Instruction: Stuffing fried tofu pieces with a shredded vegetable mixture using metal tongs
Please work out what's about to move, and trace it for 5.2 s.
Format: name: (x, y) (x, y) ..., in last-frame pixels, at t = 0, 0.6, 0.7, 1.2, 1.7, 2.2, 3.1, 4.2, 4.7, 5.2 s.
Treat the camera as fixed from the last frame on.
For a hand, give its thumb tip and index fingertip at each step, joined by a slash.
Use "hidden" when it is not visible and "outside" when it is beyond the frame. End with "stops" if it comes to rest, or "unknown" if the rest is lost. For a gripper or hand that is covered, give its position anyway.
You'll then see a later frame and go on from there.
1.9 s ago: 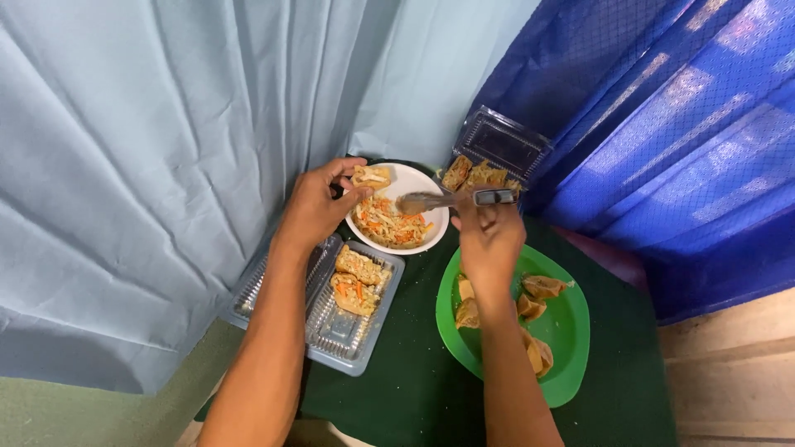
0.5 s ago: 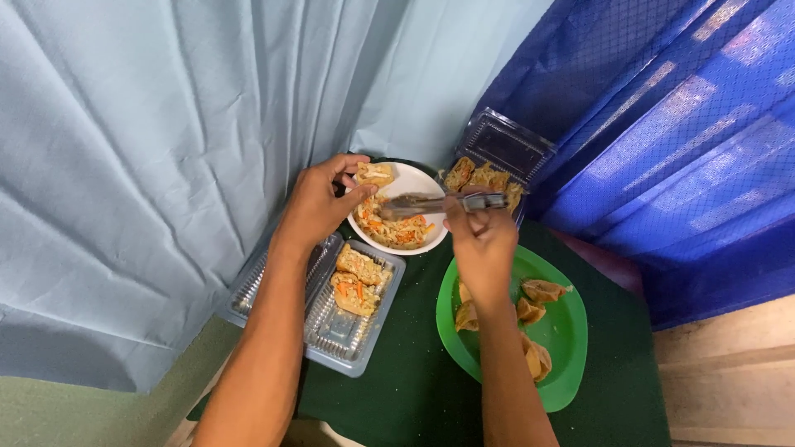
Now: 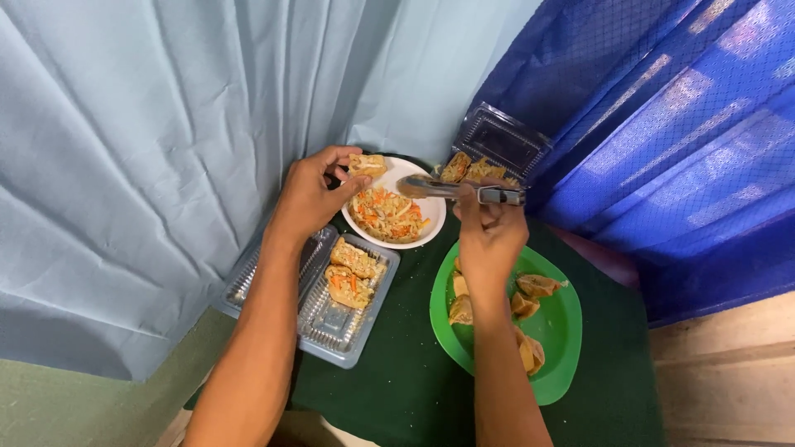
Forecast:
metal tongs: (460, 190) (466, 191) (473, 188) (442, 197) (477, 178) (481, 187) (457, 176) (439, 179) (466, 167) (462, 178)
right hand: (467, 187)/(476, 182) (477, 186)/(483, 184) (493, 184)/(498, 180) (446, 194)/(454, 190) (510, 181)/(508, 173) (496, 185)/(512, 180) (452, 178)/(466, 172) (439, 173)/(446, 169) (462, 162)/(474, 164) (467, 172)/(472, 183)

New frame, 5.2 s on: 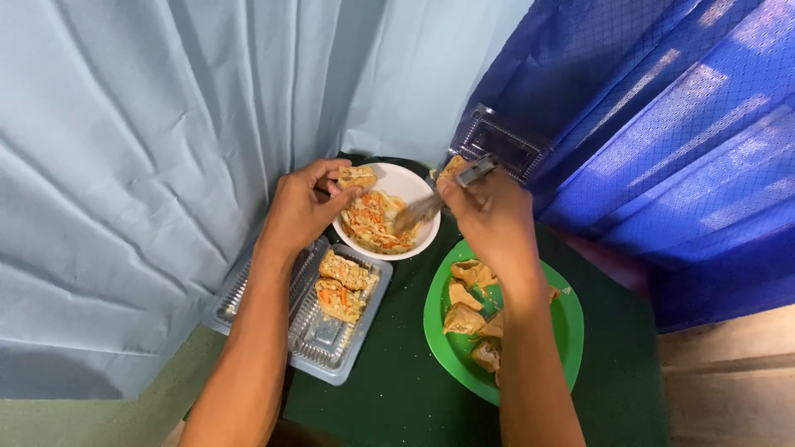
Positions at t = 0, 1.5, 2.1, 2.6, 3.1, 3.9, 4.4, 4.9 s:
metal tongs: (445, 192) (465, 165) (420, 199) (452, 194) (446, 179) (447, 201) (423, 198) (472, 182)
fried tofu piece: (356, 178) (368, 189) (364, 182) (360, 177) stops
left hand: (358, 196)/(347, 168) (364, 207)/(363, 174) (367, 197)/(357, 172) (365, 194)/(352, 167) stops
right hand: (448, 187)/(456, 196) (480, 156)/(492, 143) (410, 201)/(426, 183) (446, 191)/(456, 192) (445, 177)/(454, 173) (454, 193)/(464, 198) (424, 191)/(435, 181) (470, 177)/(482, 166)

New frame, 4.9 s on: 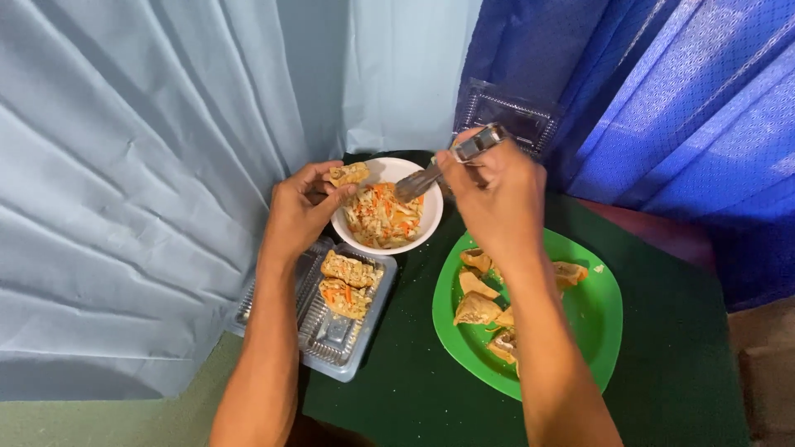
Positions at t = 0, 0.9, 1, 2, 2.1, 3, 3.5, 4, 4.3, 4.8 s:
metal tongs: (447, 163) (407, 181) (414, 176) (426, 160) (429, 159) (407, 176) (398, 187) (449, 149) (457, 145) (406, 176)
left hand: (355, 192)/(340, 167) (352, 192)/(339, 169) (352, 192)/(340, 168) (360, 209)/(358, 173) (360, 209)/(357, 172) (348, 195)/(338, 164) (351, 195)/(343, 165) (359, 205)/(354, 170) (355, 199)/(345, 169) (343, 187)/(330, 161)
right hand: (444, 158)/(456, 144) (400, 179)/(411, 164) (408, 174)/(421, 160) (434, 154)/(450, 136) (435, 151)/(450, 136) (398, 177)/(417, 162) (390, 187)/(403, 172) (468, 137)/(481, 125) (475, 133)/(491, 124) (408, 173)/(420, 160)

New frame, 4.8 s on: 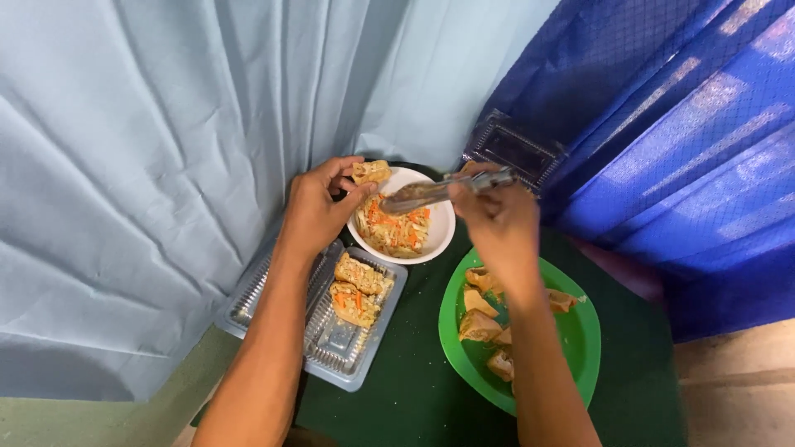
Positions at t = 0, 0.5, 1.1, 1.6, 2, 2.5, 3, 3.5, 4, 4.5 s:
metal tongs: (447, 190) (486, 181) (438, 200) (494, 182) (498, 179) (481, 183) (487, 180) (450, 193) (480, 175) (438, 197)
fried tofu piece: (370, 173) (373, 175) (371, 178) (377, 184) (391, 196) (386, 196) (370, 177) (373, 177) (379, 190) (372, 177)
left hand: (375, 190)/(363, 162) (376, 191)/(364, 164) (377, 194)/(364, 169) (376, 200)/(371, 170) (390, 214)/(392, 178) (387, 215)/(390, 177) (368, 196)/(362, 165) (371, 195)/(363, 164) (381, 208)/(379, 175) (370, 194)/(363, 165)
right hand: (453, 188)/(460, 177) (491, 181)/(504, 167) (433, 198)/(446, 187) (507, 178)/(512, 169) (522, 173)/(527, 162) (497, 178)/(504, 165) (499, 176)/(512, 165) (458, 194)/(460, 185) (501, 169)/(511, 158) (443, 196)/(456, 190)

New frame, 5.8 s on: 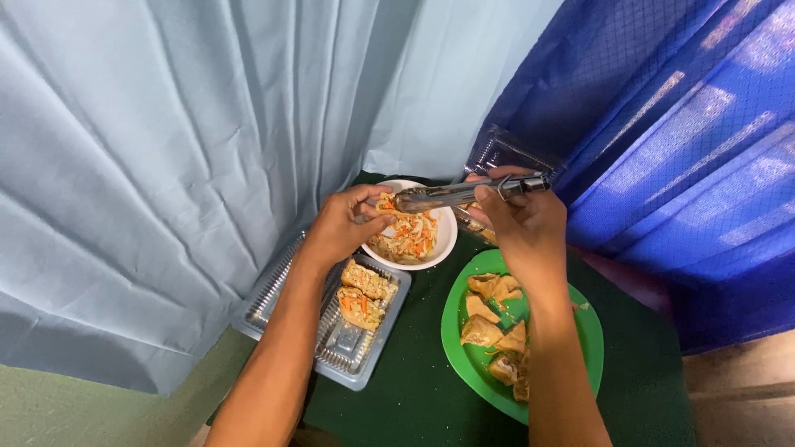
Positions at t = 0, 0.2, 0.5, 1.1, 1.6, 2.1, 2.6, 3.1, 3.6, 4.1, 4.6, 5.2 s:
metal tongs: (470, 191) (476, 190) (494, 184) (445, 209) (430, 216) (426, 216) (452, 210) (460, 199) (469, 203) (465, 200) (470, 201) (437, 210)
fried tofu piece: (389, 204) (388, 203) (382, 192) (390, 199) (384, 193) (384, 195) (382, 194) (383, 195) (388, 202) (382, 194) stops
left hand: (389, 224)/(389, 192) (390, 221)/(388, 189) (377, 209)/(373, 181) (390, 216)/(383, 192) (387, 210)/(377, 186) (386, 210)/(375, 187) (383, 211)/(373, 187) (383, 211)/(374, 187) (387, 217)/(378, 197) (380, 212)/(373, 187) stops
right hand: (481, 190)/(487, 175) (493, 189)/(501, 175) (515, 177)/(524, 168) (454, 205)/(465, 199) (431, 214)/(444, 203) (422, 217)/(432, 206) (447, 211)/(458, 201) (455, 196)/(468, 188) (469, 200)/(483, 194) (464, 198)/(475, 188) (473, 200)/(485, 191) (434, 210)/(444, 198)

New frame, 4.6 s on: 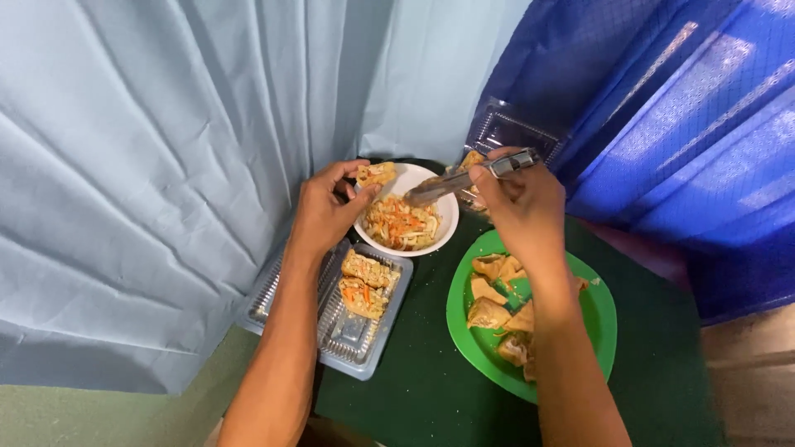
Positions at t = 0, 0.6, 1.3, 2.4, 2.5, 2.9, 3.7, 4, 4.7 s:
metal tongs: (470, 176) (435, 188) (477, 157) (437, 186) (444, 184) (491, 154) (435, 186) (442, 185) (456, 179)
right hand: (471, 176)/(485, 165) (431, 188)/(441, 175) (505, 148)/(511, 143) (438, 183)/(450, 173) (447, 179)/(458, 171) (527, 150)/(529, 145) (438, 184)/(453, 172) (446, 184)/(455, 175) (457, 180)/(464, 169)

